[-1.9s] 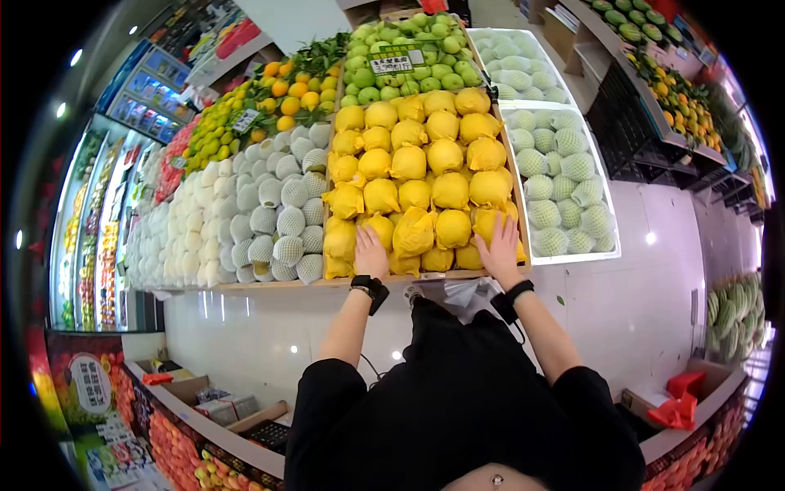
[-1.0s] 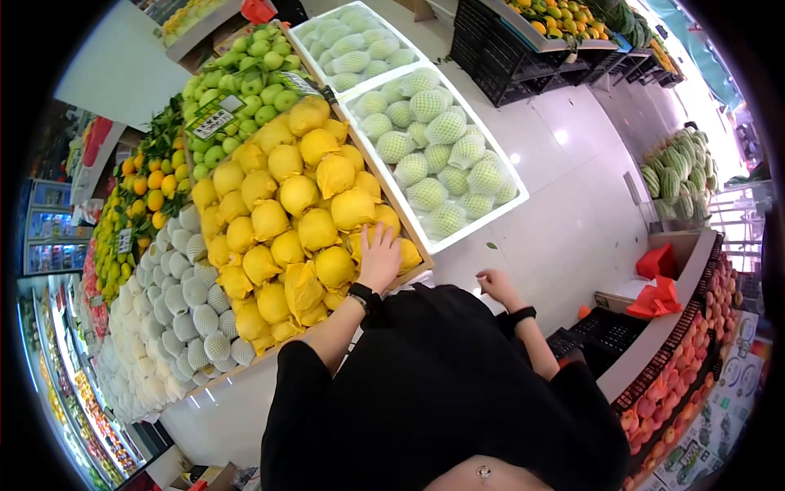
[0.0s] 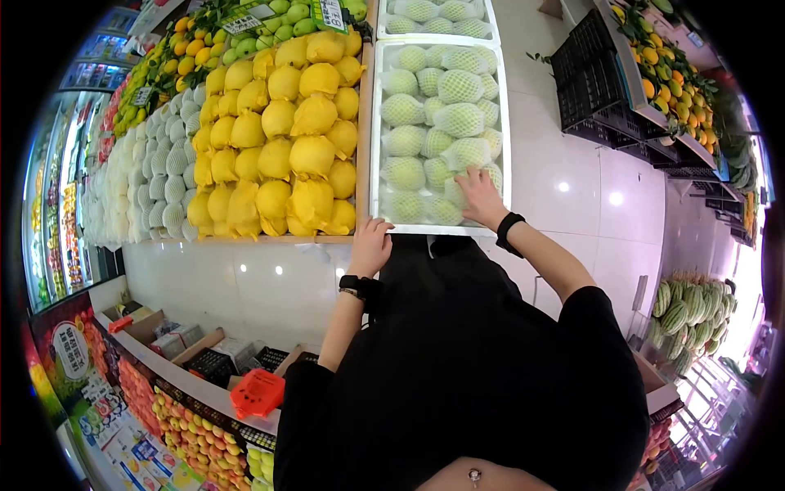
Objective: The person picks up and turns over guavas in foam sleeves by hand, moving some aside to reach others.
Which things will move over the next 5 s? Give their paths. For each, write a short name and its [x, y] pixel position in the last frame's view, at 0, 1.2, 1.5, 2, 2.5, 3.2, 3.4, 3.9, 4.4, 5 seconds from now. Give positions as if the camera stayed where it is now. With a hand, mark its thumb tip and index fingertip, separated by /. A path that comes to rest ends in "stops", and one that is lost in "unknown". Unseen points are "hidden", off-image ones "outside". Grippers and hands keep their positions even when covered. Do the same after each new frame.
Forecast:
guava in white foam sleeve: [464, 190] [421, 195] [430, 181] [422, 141] [423, 151] stops
guava in white foam sleeve: [466, 153] [466, 153] [466, 153] [466, 153] [466, 153] [466, 153] [461, 155] [461, 158] [451, 121] [461, 113]
guava in white foam sleeve: [459, 119] [459, 119] [459, 119] [459, 119] [459, 119] [459, 119] [459, 119] [459, 119] [431, 101] [420, 118]
left hand: [386, 236]/[389, 226] [393, 217]/[397, 199] [392, 211]/[397, 192] [394, 219]/[398, 193] [415, 219]/[407, 186] [402, 212]/[411, 194] [413, 203]/[412, 198] [426, 163]/[412, 155] [436, 165]/[422, 134] [443, 161]/[425, 135]
right hand: [468, 209]/[459, 178] [419, 218]/[417, 178] [414, 190]/[441, 166] [415, 131]/[423, 137] [465, 211]/[463, 212] [495, 175]/[490, 153] [479, 164]/[461, 142] [474, 166]/[460, 143] [419, 91]/[441, 87] [460, 132]/[445, 97]

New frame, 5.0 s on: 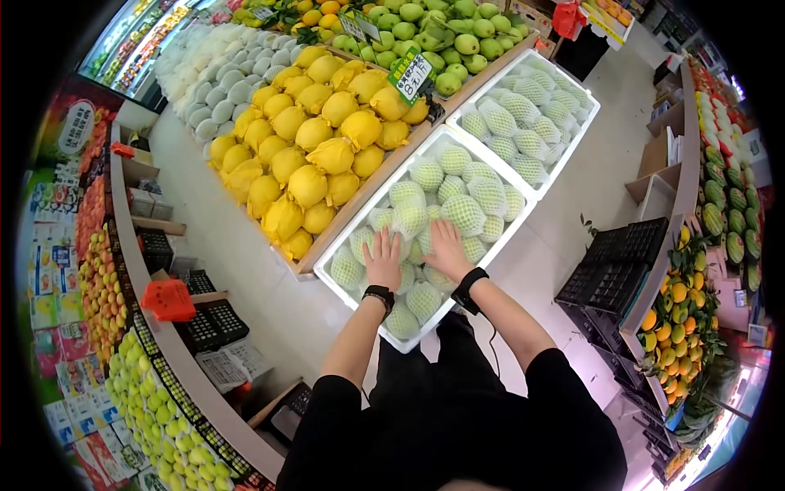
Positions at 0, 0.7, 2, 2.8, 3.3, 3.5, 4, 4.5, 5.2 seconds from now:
guava in white foam sleeve: [432, 242] [441, 245] [433, 188] stops
guava in white foam sleeve: [462, 215] [462, 215] [464, 221] [469, 165] [466, 159] stops
guava in white foam sleeve: [487, 195] [487, 195] [487, 195] [487, 195] [478, 192] [479, 193] [473, 205] [461, 214] [461, 214]
guava in white foam sleeve: hidden [398, 318] [398, 318] [398, 318] [398, 315] [396, 319] [366, 300] [353, 270] [360, 277]
guava in white foam sleeve: hidden hidden hidden hidden hidden hidden [489, 226] [489, 226] [503, 202]
left hand: [395, 265]/[396, 236] [389, 331]/[376, 318] [419, 316]/[388, 318] [414, 322]/[380, 318] [415, 319]/[381, 318] [414, 320]/[380, 324] [379, 299]/[342, 309] [379, 279]/[345, 262] [430, 301]/[402, 308]
right hand: [424, 255]/[436, 219] [439, 254]/[454, 225] [474, 235]/[447, 201] [462, 156]/[482, 145] [475, 210]/[483, 161] [478, 210]/[485, 161] [467, 194]/[478, 187] [491, 196]/[487, 194] [505, 218]/[508, 188]

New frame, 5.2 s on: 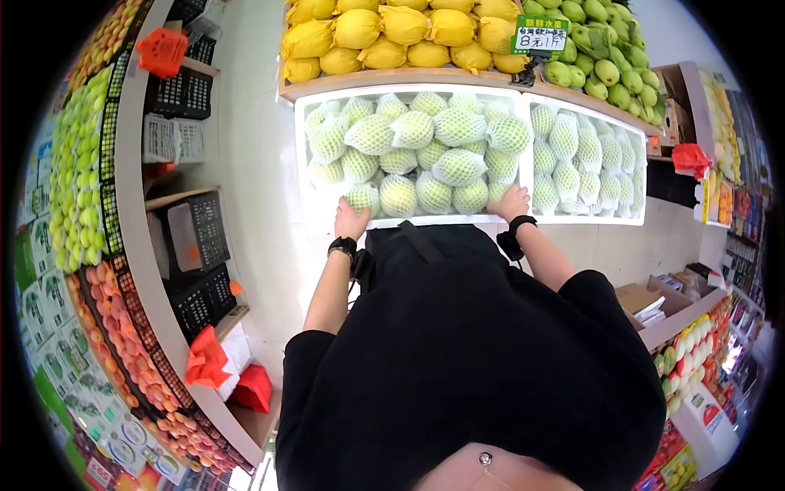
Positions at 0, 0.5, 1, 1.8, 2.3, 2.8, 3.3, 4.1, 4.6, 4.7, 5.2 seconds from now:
guava in white foam sleeve: [362, 200] [364, 196] [361, 194] [409, 179] [414, 177] [393, 189] stops
guava in white foam sleeve: [500, 194] [500, 195] [501, 194] [507, 196] [514, 208] [501, 163] [487, 103] [491, 98] stops
yellowish guava in white foam sleeve: [397, 195] [397, 195] [397, 195] hidden hidden [369, 191] [369, 191] [349, 198] [383, 172] [382, 175] [418, 206]
left hand: [367, 210]/[339, 195] [378, 210]/[345, 184] [370, 211]/[349, 181] [400, 207]/[376, 177] [414, 205]/[390, 179] [385, 211]/[359, 181] [389, 206]/[357, 181] [363, 207]/[328, 194] [390, 195]/[366, 154] [386, 201]/[362, 156] [405, 224]/[406, 175]
right hand: [489, 207]/[516, 189] [490, 205]/[515, 190] [489, 205]/[511, 180] [504, 204]/[527, 187] [517, 202]/[525, 195] [513, 156]/[505, 152] [472, 100]/[497, 87] [468, 106]/[483, 88] [389, 176]/[389, 163] [385, 181]/[388, 166] [424, 205]/[424, 195]

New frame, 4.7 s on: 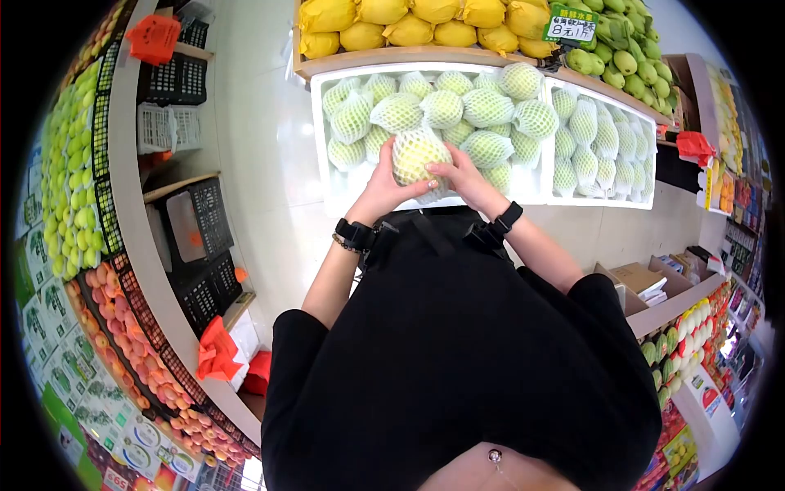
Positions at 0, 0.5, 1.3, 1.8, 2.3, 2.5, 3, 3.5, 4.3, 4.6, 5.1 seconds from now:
guava in white foam sleeve: [487, 107] [487, 107] [487, 107] [487, 107] [487, 107] [478, 106] [490, 91] stops
guava in white foam sleeve: [535, 118] [535, 118] [535, 118] [535, 118] [535, 118] [535, 118] [519, 104] [521, 118] stops
yellowish guava in white foam sleeve: [421, 157] [454, 189] [540, 188] [479, 147] stops
left hand: [431, 185]/[399, 137] [446, 208]/[443, 157] [495, 169]/[497, 132] [392, 191]/[356, 176] [378, 185]/[344, 170] [377, 195]/[350, 174] [385, 189]/[350, 173] [388, 174]/[355, 168] [434, 184]/[422, 150] [435, 183]/[423, 151] [429, 189]/[418, 156]
right hand: [429, 164]/[425, 147] [464, 189]/[460, 177] [544, 195]/[555, 178] [491, 169]/[491, 130] [500, 137]/[490, 109] [491, 122]/[472, 91] [519, 122]/[538, 87] [517, 182]/[542, 168] [521, 184]/[545, 165] [518, 185]/[541, 164] [518, 183]/[538, 165]

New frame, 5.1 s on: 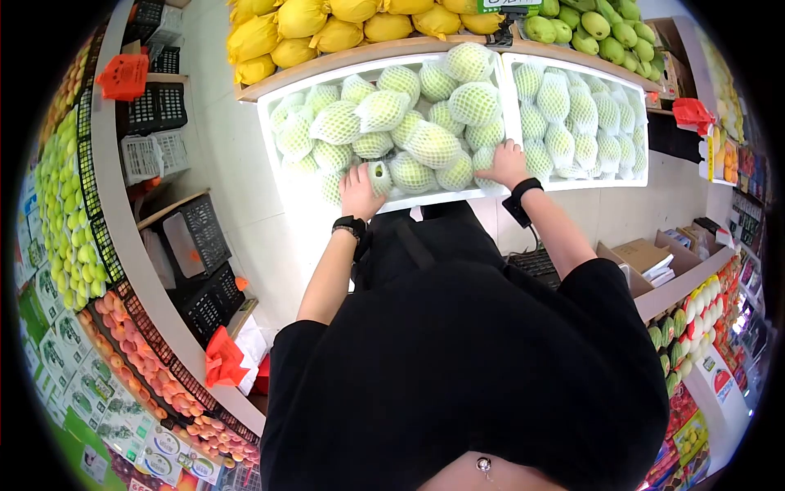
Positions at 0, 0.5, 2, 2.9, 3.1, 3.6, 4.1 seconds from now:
left hand: [383, 194]/[365, 163] [378, 185]/[364, 160] [479, 179]/[471, 161] [431, 201]/[428, 188] [471, 186]/[471, 167] [463, 178]/[468, 163] [411, 206]/[413, 194]
right hand: [480, 175]/[502, 152] [478, 176]/[502, 152] [489, 176]/[501, 161] [482, 176]/[510, 152] [482, 175]/[501, 142] [478, 170]/[503, 142] [437, 165]/[451, 124]

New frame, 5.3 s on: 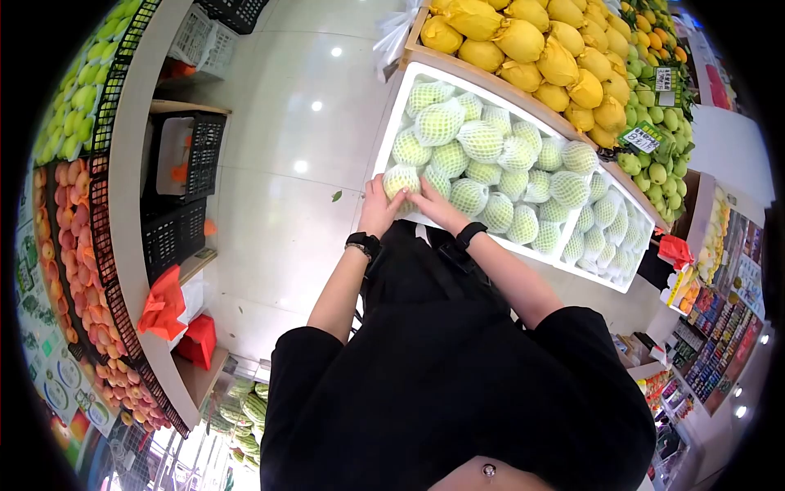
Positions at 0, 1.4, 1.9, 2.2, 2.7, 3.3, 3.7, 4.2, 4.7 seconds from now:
guava in white foam sleeve: [481, 140] [481, 140] [481, 140] [474, 137] [482, 166] [477, 174] stops
guava in white foam sleeve: [518, 152] [518, 152] [518, 152] [518, 152] [518, 152] [512, 155] [516, 186] [532, 184] [526, 181]
guava in white foam sleeve: [569, 188] [569, 188] [569, 188] [569, 188] [569, 188] [569, 188] [569, 188] [565, 186] [552, 195]
guava in white foam sleeve: [438, 123] [432, 127] [436, 166] [441, 164] stops
left hand: [405, 190]/[382, 174] [417, 184]/[399, 168] [442, 189]/[426, 137] [448, 187]/[428, 149] [448, 190]/[426, 149] [447, 192]/[426, 150] [461, 202]/[462, 175] [518, 211]/[535, 190] [512, 207]/[530, 180]
right hand: [408, 190]/[418, 171] [447, 140]/[425, 111] [444, 185]/[429, 151] [480, 151]/[474, 119] [478, 167]/[505, 148] [516, 175]/[514, 140] [520, 204]/[514, 179] [569, 204]/[573, 177] [561, 206]/[571, 195]

